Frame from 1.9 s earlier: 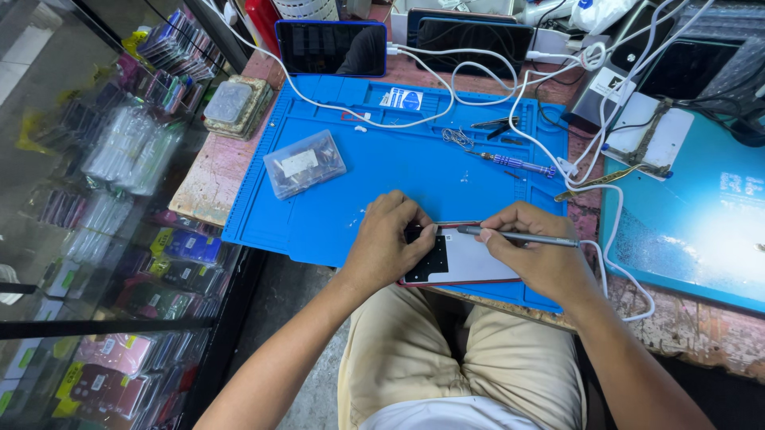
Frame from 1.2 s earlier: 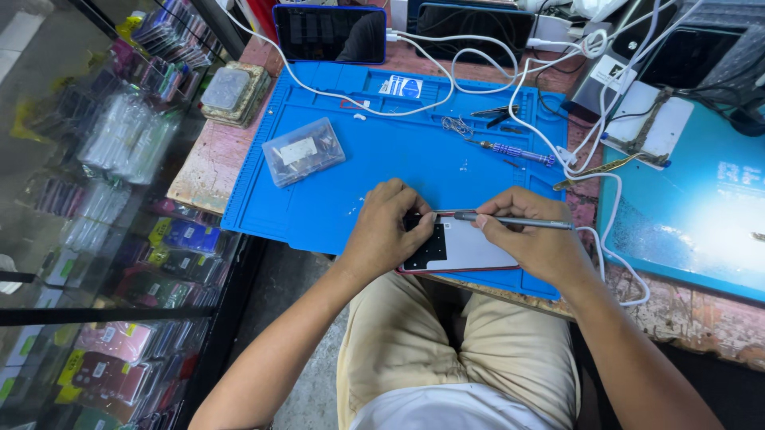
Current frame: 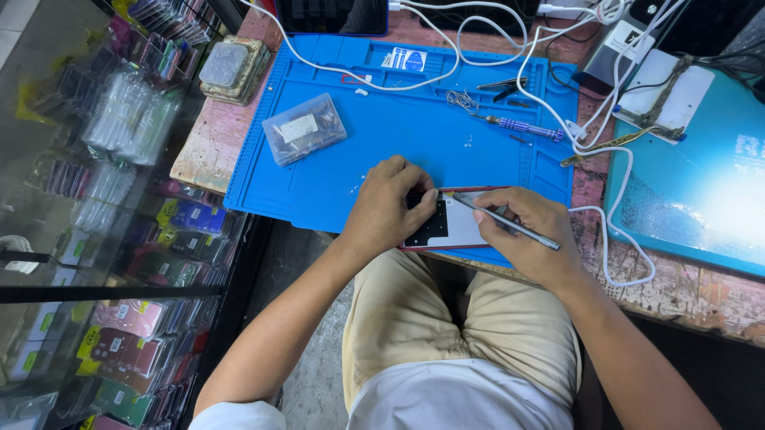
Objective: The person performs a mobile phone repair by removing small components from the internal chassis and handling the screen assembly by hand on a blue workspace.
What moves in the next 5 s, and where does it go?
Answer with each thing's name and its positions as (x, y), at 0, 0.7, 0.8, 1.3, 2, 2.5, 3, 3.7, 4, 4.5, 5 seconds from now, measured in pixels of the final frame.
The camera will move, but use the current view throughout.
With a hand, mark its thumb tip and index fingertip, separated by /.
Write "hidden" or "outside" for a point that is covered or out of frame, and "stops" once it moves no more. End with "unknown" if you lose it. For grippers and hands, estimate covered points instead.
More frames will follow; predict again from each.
silver precision knife: (506, 222) (510, 210) (511, 206) (513, 197) (514, 196) (513, 197) (510, 200) (509, 201) (508, 204) (512, 206) (501, 191)
right hand: (476, 218)/(482, 203) (478, 206)/(484, 196) (479, 204)/(484, 194) (484, 200)/(484, 194) (484, 199)/(483, 192) (483, 201)/(483, 194) (479, 203)/(480, 195) (478, 206)/(479, 196) (476, 207)/(479, 196) (478, 211)/(481, 202) (479, 192)/(482, 170)

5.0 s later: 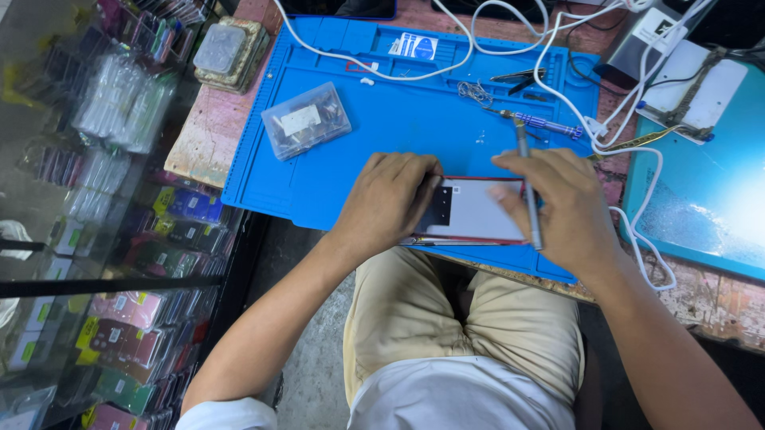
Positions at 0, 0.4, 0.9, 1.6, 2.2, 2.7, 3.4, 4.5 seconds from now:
silver precision knife: (527, 183) (522, 167) (509, 207) (506, 209) (523, 212) (519, 243) (518, 247) (532, 236)
red phone back cover: (470, 210) (463, 166) (465, 218) (463, 217) (472, 225) stops
left hand: (436, 183)/(436, 173) (431, 160)/(442, 145) (429, 185)/(427, 178) (429, 191)/(423, 186) (446, 197)/(443, 189) stops
right hand: (501, 183)/(506, 158) (494, 162)/(501, 143) (468, 257)/(481, 186) (469, 259)/(481, 192) (505, 204)/(501, 170) (486, 222)/(493, 208) (487, 225)/(487, 215) (490, 218)/(496, 203)

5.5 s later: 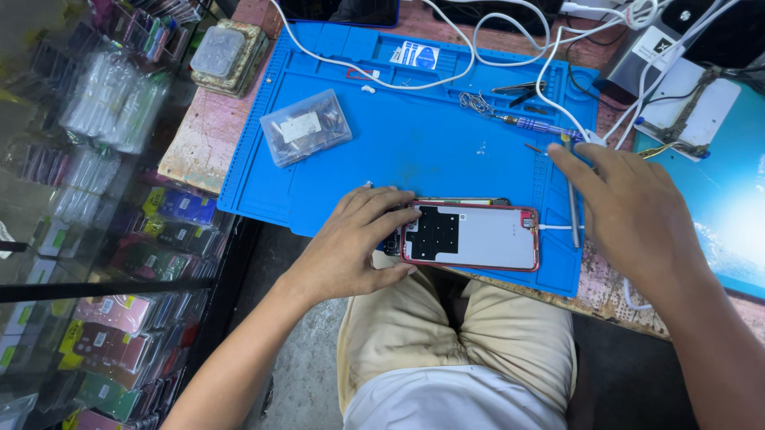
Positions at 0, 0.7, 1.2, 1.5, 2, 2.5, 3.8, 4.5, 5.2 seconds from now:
silver precision knife: (571, 195) (583, 194) (583, 194) (583, 194) (583, 194) (583, 194) (583, 194) (578, 191) (533, 202)
red phone back cover: (470, 235) (468, 225) (476, 227) (480, 229) (474, 186) (460, 190) (441, 232) stops
left hand: (409, 273)/(416, 210) (411, 264)/(414, 205) (413, 264)/(422, 213) (414, 268)/(427, 220) (473, 266)/(440, 213) (414, 144)/(407, 108) (451, 207)/(438, 202) (446, 202)/(433, 198) (444, 201)/(440, 191)
right hand: (581, 194)/(556, 157) (454, 272)/(448, 253) (460, 269)/(456, 254) (468, 271)/(468, 257) (481, 240)/(484, 228) (513, 200)/(513, 185) (493, 205)/(492, 193) (599, 208)/(569, 180) (510, 204)/(514, 196)

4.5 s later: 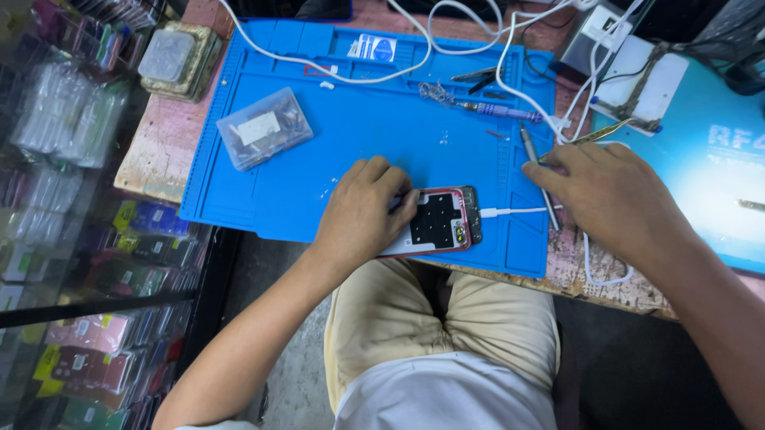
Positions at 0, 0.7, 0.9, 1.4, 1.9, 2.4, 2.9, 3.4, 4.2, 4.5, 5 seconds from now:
silver precision knife: (539, 177) (495, 191) (549, 189) (508, 204) (502, 198) (500, 197) (505, 194) (496, 211) (445, 221) (443, 220) (458, 217)
right hand: (564, 191)/(534, 165) (477, 194)/(480, 186) (525, 182)/(529, 180) (458, 203)/(464, 189) (453, 200)/(455, 190) (450, 199)/(452, 189) (453, 194)/(455, 183) (456, 193)/(456, 183) (428, 198)/(434, 187) stops

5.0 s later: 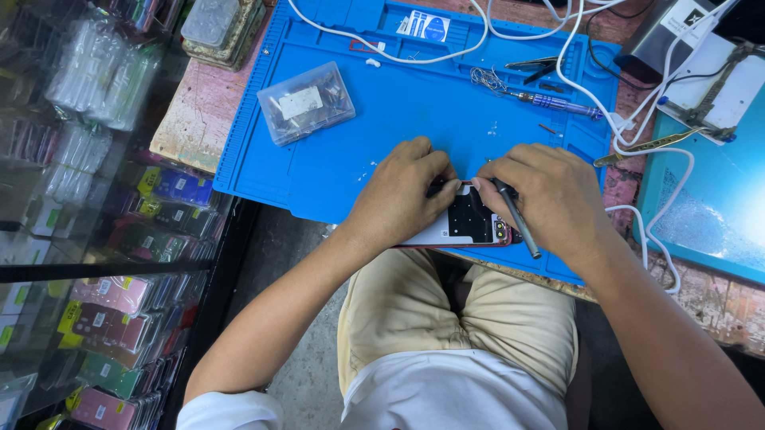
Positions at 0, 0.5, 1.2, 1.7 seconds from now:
silver precision knife: (515, 214) (509, 211) (495, 208) (571, 180)
left hand: (456, 190)/(446, 180) (444, 187)/(445, 172) (427, 190)/(435, 169) (354, 121)/(336, 137)
right hand: (475, 189)/(484, 179) (480, 190)/(485, 178) (467, 189)/(466, 175) (539, 153)/(548, 138)

